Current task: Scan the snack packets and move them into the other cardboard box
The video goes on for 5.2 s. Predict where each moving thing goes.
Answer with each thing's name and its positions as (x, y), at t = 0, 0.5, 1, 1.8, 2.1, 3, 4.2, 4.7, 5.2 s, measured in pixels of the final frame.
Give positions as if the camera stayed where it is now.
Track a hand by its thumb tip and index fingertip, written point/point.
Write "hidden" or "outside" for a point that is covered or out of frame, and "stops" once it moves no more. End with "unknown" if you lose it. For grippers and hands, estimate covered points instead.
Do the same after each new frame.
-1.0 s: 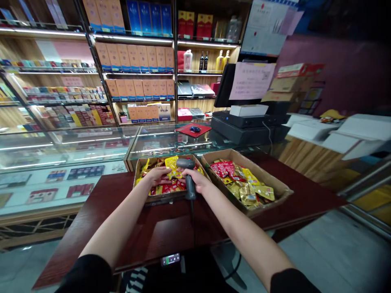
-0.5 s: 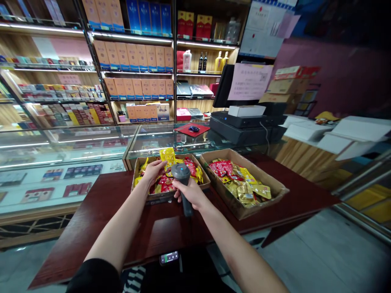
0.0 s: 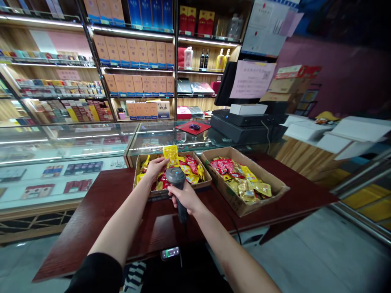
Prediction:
gray handheld barcode scanner: (178, 189) (178, 188) (178, 188) (189, 166) (200, 162) (235, 161) (195, 167) (179, 169) (184, 172)
yellow snack packet: (170, 155) (171, 154) (171, 155) (172, 160) (185, 152) (224, 169) stops
yellow snack packet: hidden hidden hidden hidden hidden hidden (178, 162) (167, 161) (169, 164)
left hand: (171, 160)/(169, 160) (171, 160)/(170, 159) (170, 160)/(170, 159) (171, 161)/(169, 161) (185, 154)/(182, 155) (205, 153)/(201, 153) (177, 162)/(173, 162) (164, 165)/(160, 162) (169, 170)/(168, 168)
right hand: (168, 187)/(170, 190) (168, 185)/(169, 189) (168, 185)/(170, 190) (184, 159)/(179, 157) (196, 153)/(192, 152) (232, 152)/(226, 150) (190, 159)/(188, 158) (175, 160)/(172, 159) (181, 163)/(176, 163)

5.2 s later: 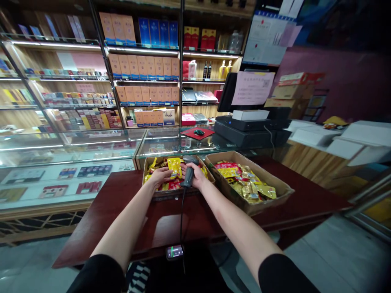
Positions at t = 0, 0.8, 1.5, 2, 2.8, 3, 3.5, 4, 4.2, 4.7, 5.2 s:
gray handheld barcode scanner: (189, 173) (190, 166) (182, 186) (181, 186) (183, 186) (184, 184) (194, 167) (233, 166) (256, 166) (229, 168) (191, 171)
yellow snack packet: (175, 166) (175, 156) (176, 159) (176, 159) (176, 160) (176, 159) (176, 162) (209, 160) (231, 161) (246, 174) (246, 174)
left hand: (175, 172)/(174, 170) (176, 159)/(174, 158) (175, 160)/(172, 160) (175, 160)/(173, 160) (174, 161)/(173, 160) (175, 160)/(173, 160) (175, 162)/(173, 162) (214, 159)/(211, 160) (234, 160)/(232, 161) (194, 160)/(192, 159) (177, 173)/(178, 172)
right hand: (186, 165)/(181, 165) (182, 158)/(183, 161) (173, 181)/(175, 184) (173, 181)/(174, 186) (174, 180)/(176, 187) (175, 179)/(176, 183) (191, 158)/(188, 158) (230, 157)/(226, 156) (254, 157)/(250, 156) (227, 159)/(223, 158) (188, 165)/(186, 163)

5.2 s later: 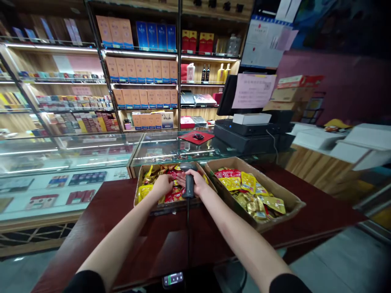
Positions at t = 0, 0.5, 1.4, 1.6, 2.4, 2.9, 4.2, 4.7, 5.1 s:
gray handheld barcode scanner: (189, 181) (188, 182) (184, 175) (185, 172) (180, 197) (177, 199) (192, 178) (242, 173) (284, 182)
yellow snack packet: hidden hidden (173, 176) (175, 173) (173, 164) hidden (177, 171) (222, 169) (272, 200)
left hand: (175, 184)/(175, 182) (175, 175)/(174, 178) (174, 176)/(172, 169) (177, 173)/(175, 172) (172, 166)/(170, 167) unknown
right hand: (186, 174)/(184, 173) (186, 173)/(182, 172) (180, 171)/(177, 171) (180, 169)/(178, 168) (171, 192)/(174, 196) (167, 196)/(170, 200) (186, 168)/(185, 166) (236, 164)/(236, 162) (279, 171)/(277, 168)

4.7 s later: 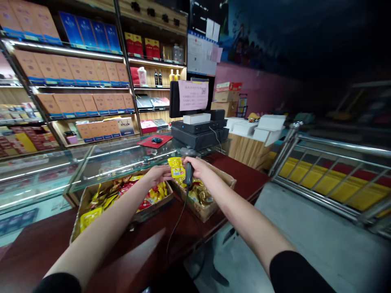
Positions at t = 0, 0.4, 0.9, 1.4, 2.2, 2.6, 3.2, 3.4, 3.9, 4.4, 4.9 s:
gray handheld barcode scanner: (189, 168) (218, 169) (163, 179) (134, 190) (139, 189) (144, 188) (145, 187) (145, 186) (130, 213) (124, 230) (124, 229)
yellow snack packet: (177, 168) (217, 184) stops
red snack packet: hidden hidden hidden (122, 189) (126, 188) (122, 186) (122, 184) (121, 184) (120, 182) (120, 184) (119, 185)
left hand: (172, 168)/(174, 167) (195, 169)/(195, 170) (133, 177)/(133, 177) unknown
right hand: (183, 162)/(183, 160) (214, 160)/(212, 158) (157, 171)/(157, 169) (128, 185)/(128, 185) (132, 185)/(132, 185) (141, 183)/(136, 181) (142, 182)/(135, 182) (142, 182)/(135, 180) (116, 210)/(121, 210) (108, 229)/(116, 225) (109, 229)/(116, 229)

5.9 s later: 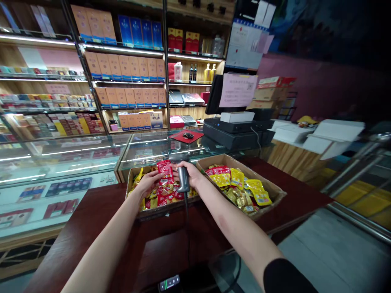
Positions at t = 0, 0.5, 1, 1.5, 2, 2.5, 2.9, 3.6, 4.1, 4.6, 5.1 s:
gray handheld barcode scanner: (183, 176) (181, 175) (179, 175) (177, 174) (166, 184) (184, 178) (184, 178) (181, 178) (172, 193) (170, 196) (171, 197)
red snack packet: (165, 171) (205, 159) (232, 171) stops
yellow snack packet: hidden hidden hidden hidden hidden (172, 168) (173, 166) (163, 164) (165, 165) stops
left hand: (165, 175)/(164, 172) (201, 159)/(197, 158) (204, 158)/(200, 157) (151, 166)/(151, 165) (154, 195)/(155, 191) (168, 177)/(177, 172) (169, 168)/(170, 169) (163, 168)/(162, 166) stops

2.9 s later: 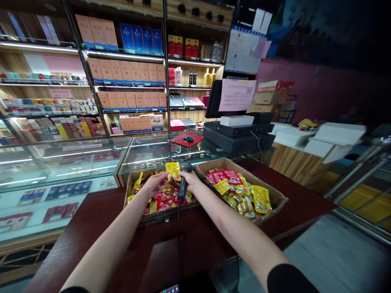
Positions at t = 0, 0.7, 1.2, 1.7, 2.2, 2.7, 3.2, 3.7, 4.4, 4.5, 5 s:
gray handheld barcode scanner: (183, 183) (180, 183) (172, 199) (169, 202) (170, 202) (178, 190) (189, 175) (250, 167) (199, 176) (195, 177) (161, 190)
yellow snack packet: (173, 170) (163, 168) (165, 170) (166, 170) (166, 171) (166, 169) (172, 172) (225, 166) (231, 181) stops
left hand: (169, 173)/(170, 173) (163, 173)/(162, 170) (164, 173)/(163, 171) (164, 173)/(164, 170) (164, 173)/(164, 170) (165, 173)/(164, 170) (172, 174)/(171, 174) (228, 168)/(225, 168) (173, 171)/(172, 170) (169, 171)/(168, 171) (139, 204)/(145, 194)
right hand: (176, 174)/(178, 171) (170, 176)/(171, 178) (163, 195)/(165, 194) (159, 198)/(163, 197) (160, 198)/(163, 197) (172, 182)/(171, 181) (186, 158)/(180, 165) (249, 154)/(242, 160) (195, 161)/(190, 167) (191, 162)/(186, 169) (156, 177)/(152, 185)

